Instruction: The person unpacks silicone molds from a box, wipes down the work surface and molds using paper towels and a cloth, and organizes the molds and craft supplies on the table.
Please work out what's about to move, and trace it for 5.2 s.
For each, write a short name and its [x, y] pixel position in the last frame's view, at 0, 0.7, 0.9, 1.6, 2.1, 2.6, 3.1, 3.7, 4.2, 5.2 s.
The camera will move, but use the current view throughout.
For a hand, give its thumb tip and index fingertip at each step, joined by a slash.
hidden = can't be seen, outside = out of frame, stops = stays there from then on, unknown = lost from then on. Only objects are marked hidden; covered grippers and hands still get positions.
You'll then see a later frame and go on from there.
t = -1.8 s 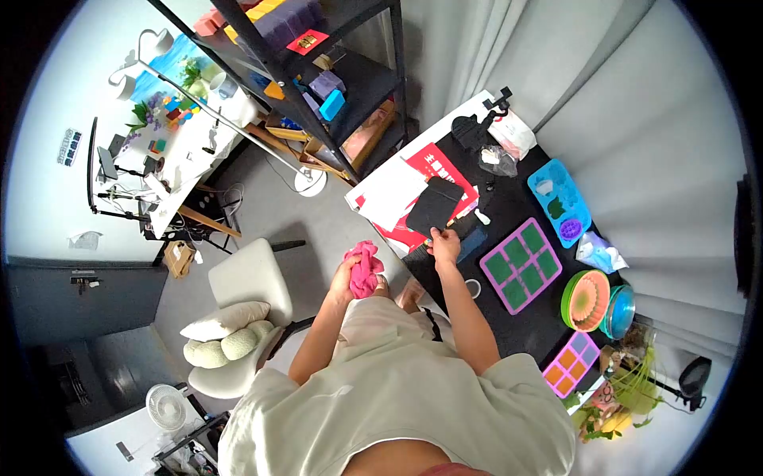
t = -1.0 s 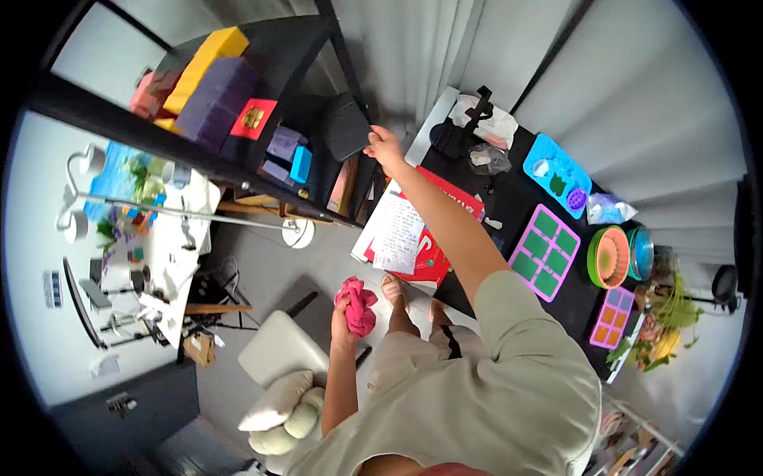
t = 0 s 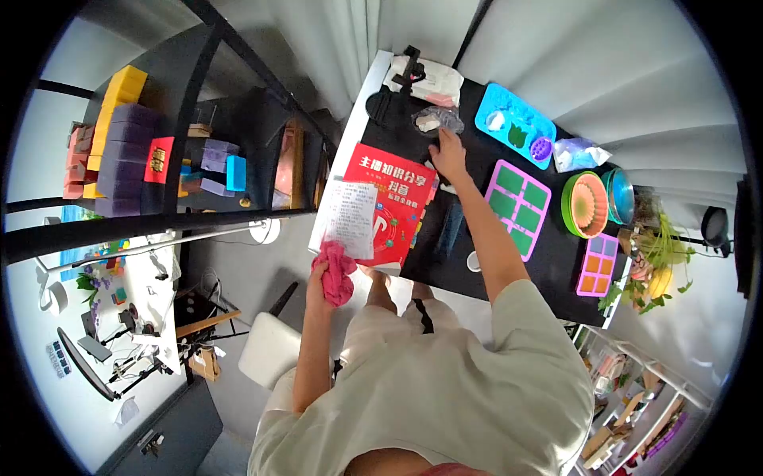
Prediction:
pink cloth: [336, 273] [371, 279] [375, 283] [377, 287] [370, 293] [375, 290] [376, 288] [377, 294] [388, 287] [384, 292]
crumpled clear plastic bag: [439, 120] [474, 157] stops
small white paper scrap: [447, 188] [447, 189] [452, 188] [437, 186] [420, 189] [432, 187] [460, 146] [433, 157] [425, 160] hidden
left hand: [326, 262]/[335, 251] [361, 269]/[368, 261] [366, 272]/[374, 264] [367, 277]/[373, 267] [362, 282]/[367, 272] [367, 280]/[373, 270] [367, 278]/[372, 269] [367, 284]/[375, 278] [381, 278]/[387, 268] [375, 281]/[379, 272]
right hand: [433, 146]/[440, 131] [454, 195]/[454, 187] [458, 195]/[460, 189] [448, 192]/[426, 178] [426, 196]/[425, 196] [438, 195]/[440, 197] [458, 156]/[457, 153] [435, 158]/[435, 158] [428, 165]/[433, 162] [479, 166]/[477, 161]

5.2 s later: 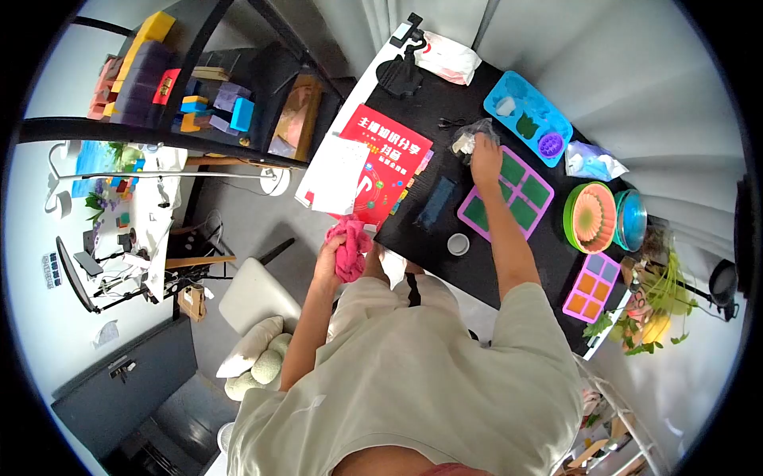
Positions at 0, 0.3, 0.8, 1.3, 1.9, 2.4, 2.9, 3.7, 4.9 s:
pink cloth: [351, 249] [347, 250] [348, 250] [344, 239] [460, 307] [509, 422] [523, 455] [561, 440] [494, 404]
crumpled clear plastic bag: [473, 138] [458, 164] stops
small black cable: [451, 123] [451, 123] [451, 123] [458, 121] [559, 347] [534, 461] outside hidden hidden
left hand: [343, 235]/[352, 228] [340, 238]/[348, 231] [341, 238]/[351, 232] [341, 226]/[351, 221] [469, 300]/[478, 298] [518, 424]/[522, 421] [531, 456]/[530, 456] [567, 442]/[565, 441] [503, 403]/[507, 394]
right hand: [478, 146]/[477, 140] [467, 165]/[466, 159] [461, 133]/[458, 123] [456, 130]/[461, 121] [549, 354]/[548, 354] [529, 464]/[531, 461] outside outside [515, 416]/[532, 407]

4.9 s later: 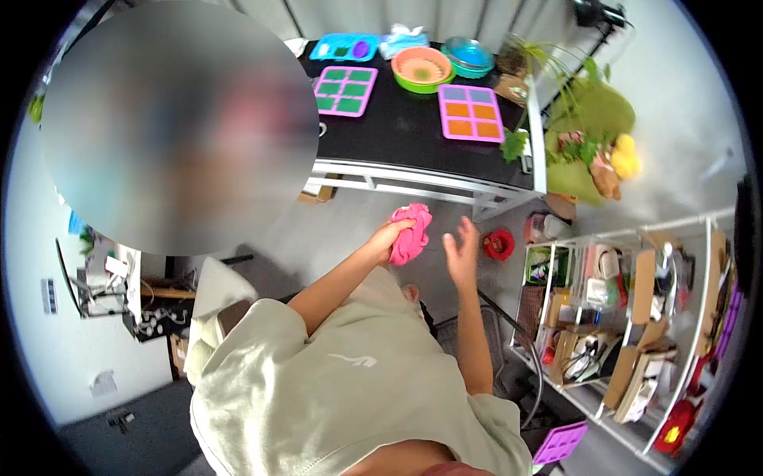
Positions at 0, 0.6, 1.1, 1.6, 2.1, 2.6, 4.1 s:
pink cloth: [410, 233] [381, 140] [394, 105] [378, 75] [370, 132] [315, 152] [290, 88]
purple mold with green filling: [343, 90] [343, 90] [343, 90] [343, 93] [347, 91] [364, 100] [355, 89]
dark blue rectangular strip: [293, 117] [293, 117] [293, 117] [293, 117] [293, 117] [293, 117] [257, 109]
left hand: [412, 220]/[419, 217] [310, 159]/[320, 160] [319, 140]/[326, 142] [339, 113]/[344, 117] [354, 108]/[357, 111] [371, 119]/[376, 126] [262, 116]/[248, 112]
right hand: [448, 237]/[466, 220] [384, 153]/[388, 138] [390, 113]/[393, 103] [377, 82]/[379, 75] [365, 145]/[361, 138] [323, 159]/[314, 154] [290, 88]/[291, 79]

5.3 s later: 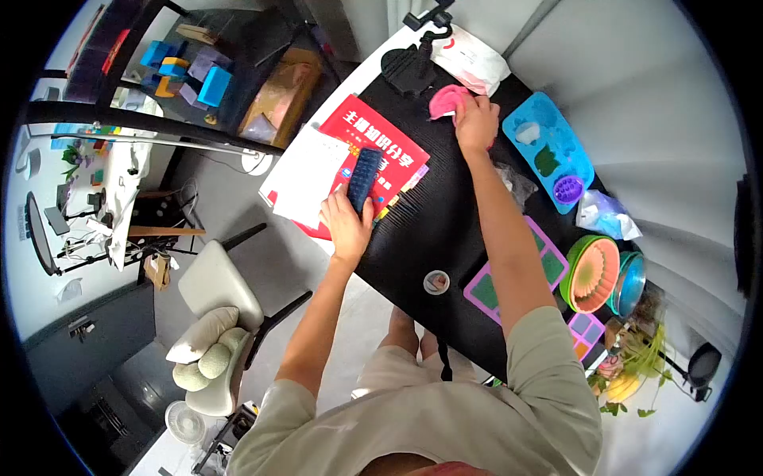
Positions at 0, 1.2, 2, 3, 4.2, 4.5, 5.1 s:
pink cloth: [451, 102] [381, 251] [469, 182] [379, 273] [360, 262] [412, 311] [499, 372]
crumpled clear plastic bag: [515, 184] [506, 186] [476, 147] stops
dark blue rectangular strip: [362, 178] [442, 122] [442, 122] [442, 122] [442, 122] hidden hidden
white handwritten sheet: [310, 175] [310, 175] [310, 175] [312, 176] [335, 147] [339, 144] [343, 143]
left hand: [369, 200]/[346, 183] [497, 193]/[492, 191] [388, 235]/[366, 222] [327, 222]/[326, 223] [323, 217]/[309, 208] [328, 220]/[319, 220] [388, 316]/[373, 307]
right hand: [458, 108]/[463, 100] [398, 271]/[403, 251] [479, 194]/[489, 184] [386, 274]/[383, 260] [358, 264]/[355, 249] [412, 317]/[410, 302] [496, 376]/[500, 366]

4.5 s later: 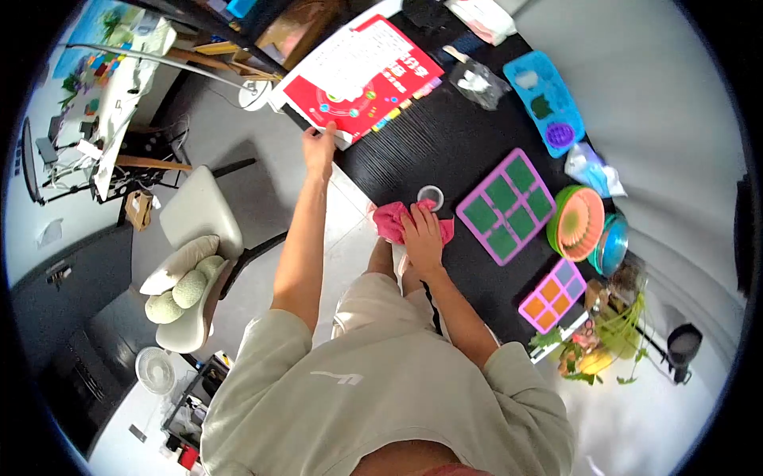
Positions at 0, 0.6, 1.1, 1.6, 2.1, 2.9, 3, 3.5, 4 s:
pink cloth: [405, 224] [484, 309] [446, 249] [490, 312] [525, 345] [520, 345] [520, 344] [521, 346] [578, 287]
purple mold with orange and gray filling: [552, 295] [552, 295] [552, 295] [552, 295] [552, 295] [552, 295] [553, 296] [530, 305] [486, 309]
left hand: [334, 124]/[323, 127] [380, 230]/[365, 222] [407, 298]/[395, 288] [418, 310]/[413, 299] [426, 328]/[422, 316] [527, 303]/[519, 302] [526, 304]/[520, 305] [492, 317]/[487, 323] [441, 313]/[439, 316]
right hand: [405, 230]/[404, 214] [481, 313]/[486, 302] [448, 250]/[447, 237] [487, 314]/[494, 305] [526, 345]/[534, 345] [516, 343]/[528, 338] [517, 342]/[528, 337] [518, 340]/[529, 334] [580, 285]/[589, 284]

